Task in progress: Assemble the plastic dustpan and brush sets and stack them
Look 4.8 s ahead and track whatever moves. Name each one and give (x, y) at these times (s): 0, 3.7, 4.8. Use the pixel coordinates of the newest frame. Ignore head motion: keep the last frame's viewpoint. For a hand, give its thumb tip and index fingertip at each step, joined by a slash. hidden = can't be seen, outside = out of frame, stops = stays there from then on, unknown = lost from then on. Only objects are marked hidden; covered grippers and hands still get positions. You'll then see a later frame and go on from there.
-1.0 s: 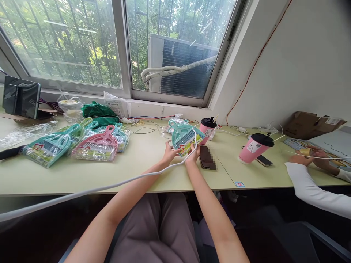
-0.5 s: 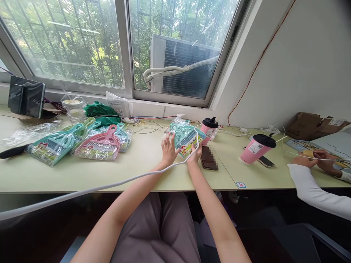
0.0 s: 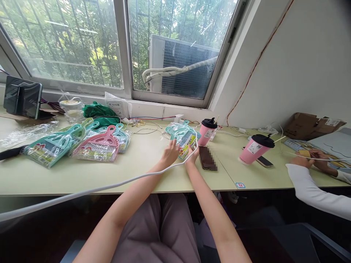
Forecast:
right hand: (189, 144)/(193, 141) (188, 144)/(187, 144) (184, 146)/(185, 145)

